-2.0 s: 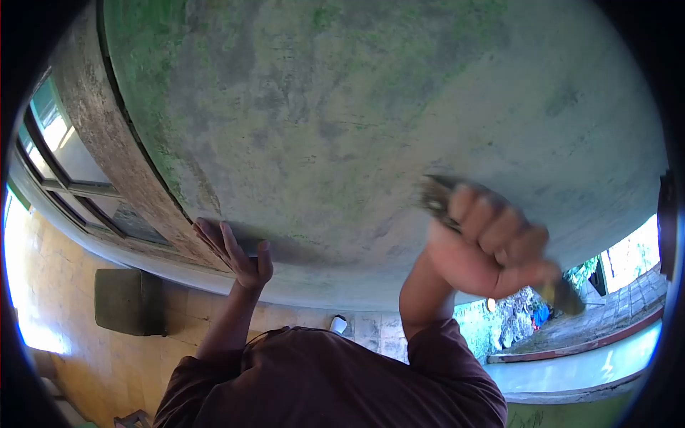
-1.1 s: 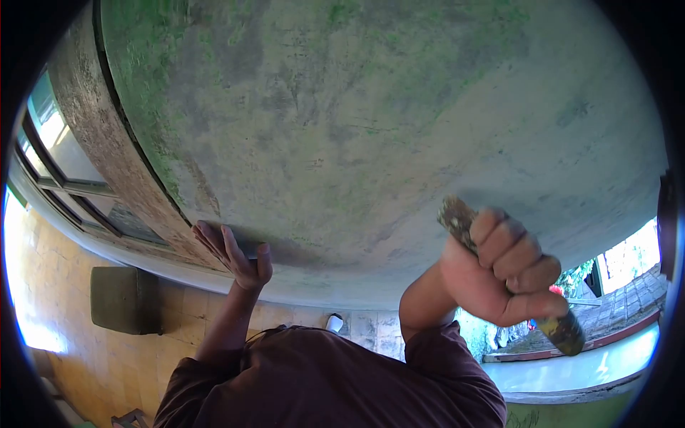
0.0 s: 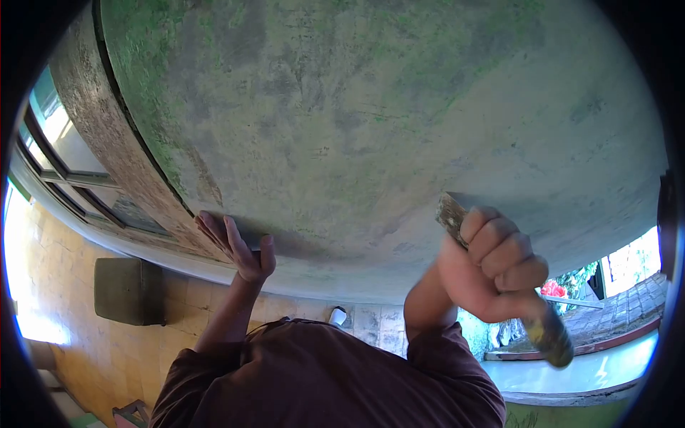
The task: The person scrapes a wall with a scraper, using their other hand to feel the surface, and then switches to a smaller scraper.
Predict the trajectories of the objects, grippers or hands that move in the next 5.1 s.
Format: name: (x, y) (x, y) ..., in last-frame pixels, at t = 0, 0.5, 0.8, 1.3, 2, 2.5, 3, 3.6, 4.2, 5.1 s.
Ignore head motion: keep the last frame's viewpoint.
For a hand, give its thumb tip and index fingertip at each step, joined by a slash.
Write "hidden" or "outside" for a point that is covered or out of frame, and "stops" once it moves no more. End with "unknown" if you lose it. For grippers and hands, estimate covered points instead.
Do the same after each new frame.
paint scraper with yellow and dark handle: (502, 275) (516, 313) (515, 315) (507, 303) (513, 296) (517, 316) (515, 285) (538, 262) (539, 279) (543, 299)
right hand: (549, 334)/(506, 294) (545, 354)/(505, 308) (549, 364)/(508, 323) (547, 348)/(503, 309) (555, 350)/(514, 316) (553, 360)/(513, 322) (558, 340)/(514, 301) (581, 301)/(543, 286) (578, 322)/(543, 297) (573, 331)/(537, 308)

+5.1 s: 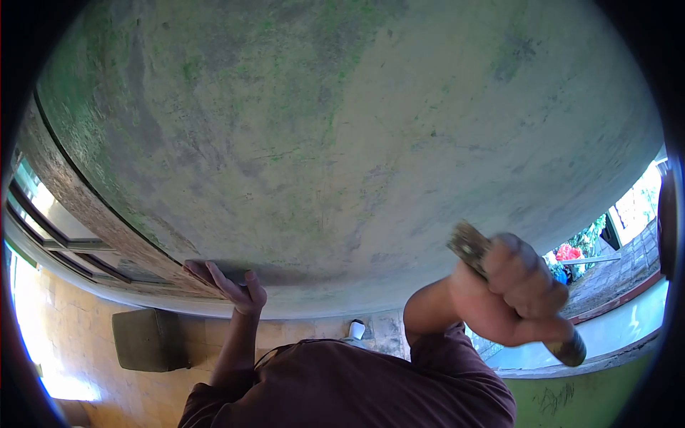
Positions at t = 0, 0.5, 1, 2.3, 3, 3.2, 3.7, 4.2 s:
paint scraper with yellow and dark handle: (517, 292) (508, 281) (507, 264) (532, 276) (546, 273) (544, 276) (537, 252) (536, 253)
right hand: (560, 322)/(511, 303) (559, 316)/(508, 297) (561, 315)/(515, 291) (580, 310)/(536, 290) (593, 299)/(551, 295) (590, 305)/(547, 292) (595, 295)/(546, 287) (590, 293)/(544, 281)

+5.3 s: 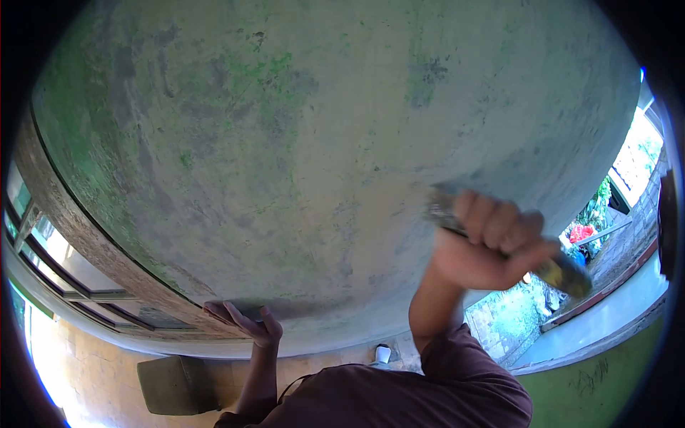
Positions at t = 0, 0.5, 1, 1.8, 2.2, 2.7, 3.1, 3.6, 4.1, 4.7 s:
paint scraper with yellow and dark handle: (506, 241) (517, 273) (513, 264) (509, 245) (525, 265) (508, 272) (493, 266) (499, 278) (502, 278) (495, 272)
right hand: (564, 257)/(517, 260) (563, 282)/(515, 275) (568, 282)/(518, 276) (566, 261)/(518, 262) (573, 275)/(530, 271) (565, 284)/(513, 280) (551, 295)/(499, 281) (550, 301)/(500, 288) (549, 296)/(497, 285) (550, 296)/(501, 286)

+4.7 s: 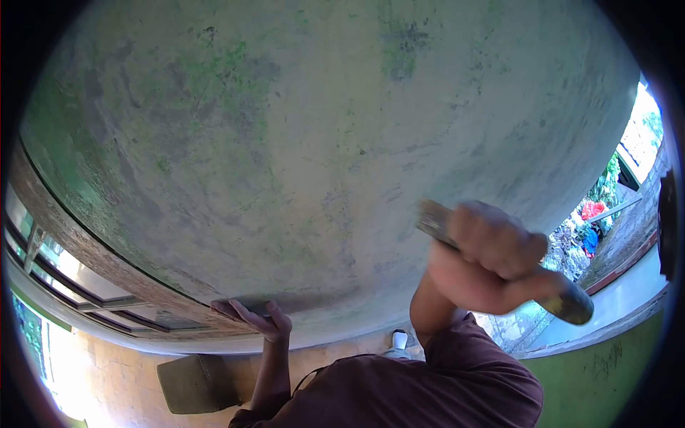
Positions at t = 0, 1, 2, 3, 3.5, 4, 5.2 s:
paint scraper with yellow and dark handle: (503, 260) (511, 248) (499, 244) (517, 262) (509, 251) (502, 241) (515, 254)
right hand: (564, 286)/(510, 276) (557, 255)/(505, 257) (558, 271)/(505, 261) (567, 268)/(519, 267) (562, 262)/(513, 262) (555, 266)/(502, 262) (568, 265)/(520, 264)

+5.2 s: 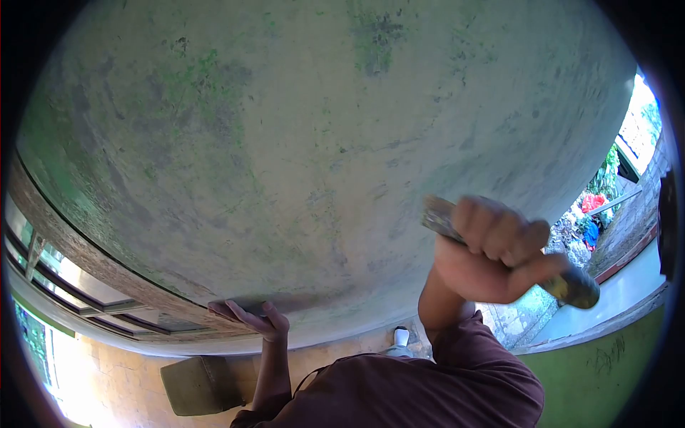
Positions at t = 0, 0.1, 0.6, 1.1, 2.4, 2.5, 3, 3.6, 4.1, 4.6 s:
paint scraper with yellow and dark handle: (508, 250) (514, 259) (515, 261) (501, 246) (472, 252) (493, 264) (324, 337) (344, 362) (337, 349) (351, 351)
right hand: (565, 262)/(514, 261) (568, 272)/(518, 268) (563, 275)/(510, 271) (554, 263)/(500, 259) (531, 276)/(472, 264) (543, 283)/(487, 272) (308, 350)/(317, 342) (324, 384)/(302, 340) (386, 355)/(377, 309) (427, 336)/(413, 316)

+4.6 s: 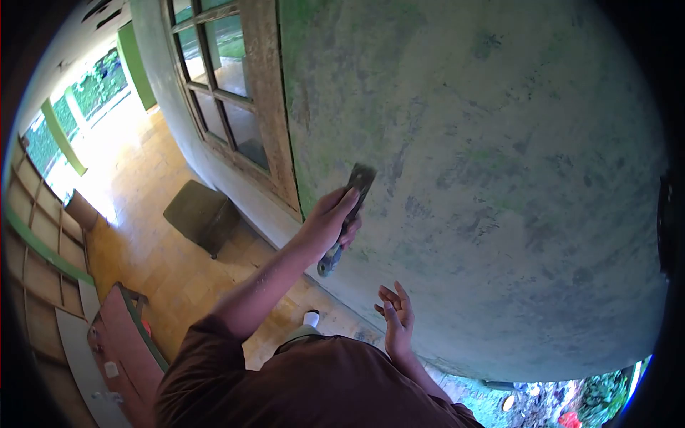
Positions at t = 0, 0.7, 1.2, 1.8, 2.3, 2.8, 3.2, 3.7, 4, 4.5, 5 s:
paint scraper with yellow and dark handle: (346, 219) (351, 183) (349, 194) (343, 173) (365, 169) (359, 159) (404, 196) (423, 290) (453, 256) (427, 153) (422, 142)
left hand: (354, 186)/(357, 206) (375, 148)/(371, 173) (377, 150)/(372, 174) (374, 135)/(365, 162) (393, 132)/(382, 158) (395, 121)/(383, 151) (426, 149)/(430, 180) (414, 251)/(433, 259) (366, 206)/(373, 205) (346, 151)/(324, 114) (353, 155)/(329, 116)
right hand: (389, 303)/(397, 284) (400, 307)/(402, 293) (400, 307)/(401, 293) (394, 305)/(395, 291) (398, 304)/(397, 292) (400, 304)/(399, 291) (390, 306)/(409, 284) (399, 310)/(426, 286) (456, 261)/(446, 247) (440, 200)/(424, 153) (423, 194)/(416, 151)

